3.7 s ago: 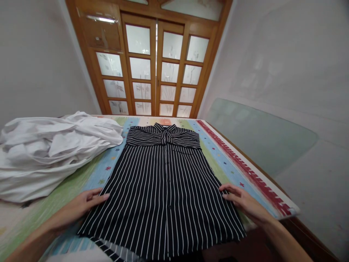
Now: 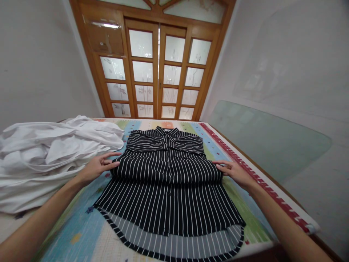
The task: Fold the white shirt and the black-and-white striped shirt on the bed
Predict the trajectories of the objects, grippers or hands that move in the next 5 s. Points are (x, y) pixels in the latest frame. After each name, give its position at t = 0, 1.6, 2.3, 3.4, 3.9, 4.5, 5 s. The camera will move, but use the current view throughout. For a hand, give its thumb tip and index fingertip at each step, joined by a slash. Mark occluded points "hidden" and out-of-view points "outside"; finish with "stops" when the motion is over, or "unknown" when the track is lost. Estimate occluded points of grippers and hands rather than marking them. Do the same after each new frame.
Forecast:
black-and-white striped shirt: (168, 182) (167, 184) (165, 167) (164, 163) (165, 170) (165, 159) (165, 160)
right hand: (216, 166)/(211, 164) (219, 168)/(217, 165) (197, 151)/(197, 146) (201, 159)/(203, 150) (206, 167)/(207, 156) (207, 147)/(205, 144) (211, 167)/(211, 164)

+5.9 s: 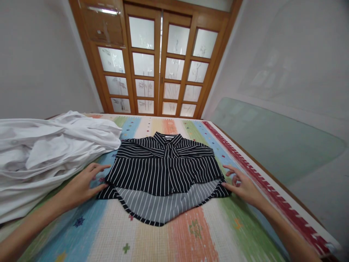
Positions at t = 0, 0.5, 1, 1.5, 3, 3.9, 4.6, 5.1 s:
left hand: (107, 188)/(109, 174) (104, 179)/(122, 176) (123, 144)/(122, 149) (125, 142)/(122, 145) (117, 174)/(104, 180) (106, 192)/(93, 197) (120, 162)/(117, 162) (130, 145)/(132, 147)
right hand: (223, 185)/(222, 169) (221, 174)/(212, 173) (206, 144)/(206, 149) (204, 143)/(205, 147) (219, 174)/(219, 164) (227, 188)/(224, 178) (214, 161)/(216, 162) (210, 150)/(211, 152)

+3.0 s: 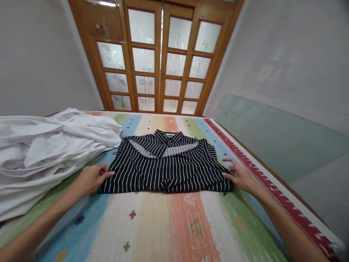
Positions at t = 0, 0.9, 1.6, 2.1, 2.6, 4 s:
left hand: (117, 172)/(105, 178) (106, 190)/(94, 195) (120, 160)/(117, 160) (131, 143)/(132, 145) (130, 136)/(127, 134) (128, 148)/(123, 150)
right hand: (221, 172)/(221, 162) (229, 186)/(226, 177) (216, 159)/(218, 160) (212, 148)/(213, 150) (209, 149)/(215, 151) (213, 152)/(215, 153)

